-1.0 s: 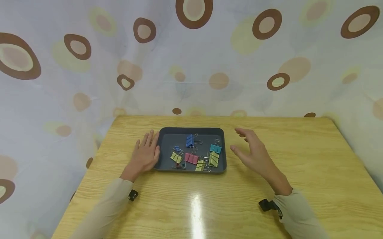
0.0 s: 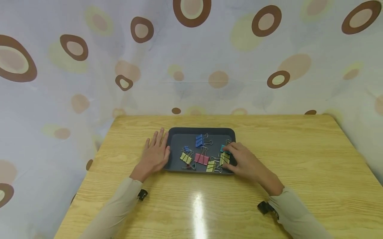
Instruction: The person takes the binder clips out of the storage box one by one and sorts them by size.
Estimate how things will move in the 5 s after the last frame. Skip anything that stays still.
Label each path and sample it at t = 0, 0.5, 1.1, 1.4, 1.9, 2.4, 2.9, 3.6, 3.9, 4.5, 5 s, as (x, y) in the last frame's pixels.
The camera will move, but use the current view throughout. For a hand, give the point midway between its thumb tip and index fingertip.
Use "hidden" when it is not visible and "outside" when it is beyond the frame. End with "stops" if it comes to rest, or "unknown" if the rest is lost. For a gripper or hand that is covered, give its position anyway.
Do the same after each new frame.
large yellow binder clip: (224, 159) (224, 160) (226, 154) (231, 151) (241, 147) (248, 143) (251, 138) (252, 133) stops
right hand: (226, 156) (224, 158) (226, 152) (231, 150) (238, 146) (245, 141) (253, 135) (256, 130) (255, 130) (256, 130) (257, 127)

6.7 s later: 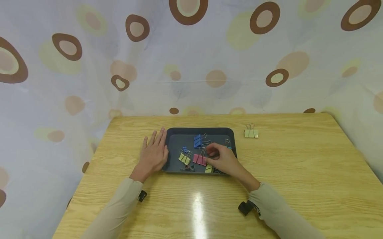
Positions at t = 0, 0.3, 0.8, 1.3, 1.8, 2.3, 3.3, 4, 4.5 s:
large pink binder clip: (200, 160) (200, 160) (201, 160) (206, 155) (218, 149) (229, 143) (261, 137) (273, 132) (274, 134)
right hand: (209, 154) (206, 158) (206, 158) (212, 152) (223, 146) (235, 141) (266, 135) (279, 128) (278, 130)

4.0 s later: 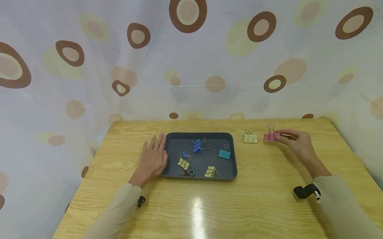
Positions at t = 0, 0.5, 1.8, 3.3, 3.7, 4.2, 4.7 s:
right hand: (277, 134) (277, 135) (272, 135) (223, 159) (217, 164) (210, 168) (211, 168)

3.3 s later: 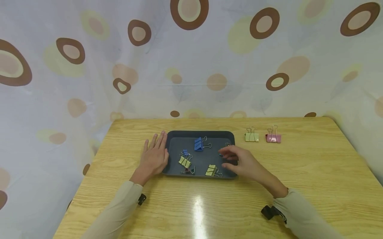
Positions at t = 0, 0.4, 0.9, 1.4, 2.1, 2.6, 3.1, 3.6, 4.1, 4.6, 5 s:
medium yellow binder clip: (211, 170) (211, 170) (207, 170) (208, 168) (217, 157) (220, 154) (226, 153) (238, 150) (251, 151) (255, 153) (255, 153)
right hand: (224, 158) (218, 162) (211, 167) (212, 166) (220, 154) (225, 150) (231, 148) (242, 147) (255, 148) (259, 151) (259, 151)

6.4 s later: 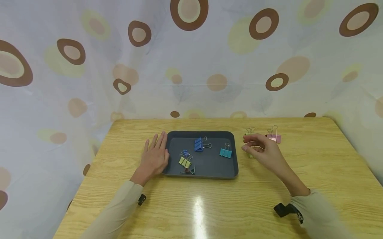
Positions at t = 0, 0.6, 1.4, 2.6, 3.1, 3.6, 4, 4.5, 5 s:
medium yellow binder clip: (185, 163) (185, 163) (185, 163) (187, 162) (189, 160) (208, 158) (225, 157) (246, 154) (272, 149)
right hand: (245, 142) (220, 151) (202, 158) (191, 159) (193, 157) (212, 154) (229, 154) (250, 150) (275, 146)

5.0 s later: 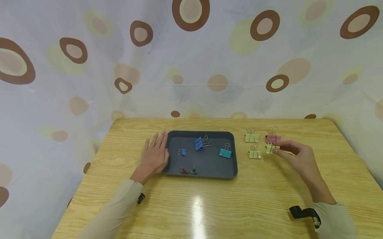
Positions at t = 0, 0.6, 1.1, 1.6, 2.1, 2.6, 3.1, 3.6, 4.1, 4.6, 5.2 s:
medium yellow binder clip: (272, 149) (276, 156) stops
right hand: (275, 147) (280, 153) (279, 154) (284, 149) (272, 145) (249, 149) (223, 152) (210, 149) (205, 145) stops

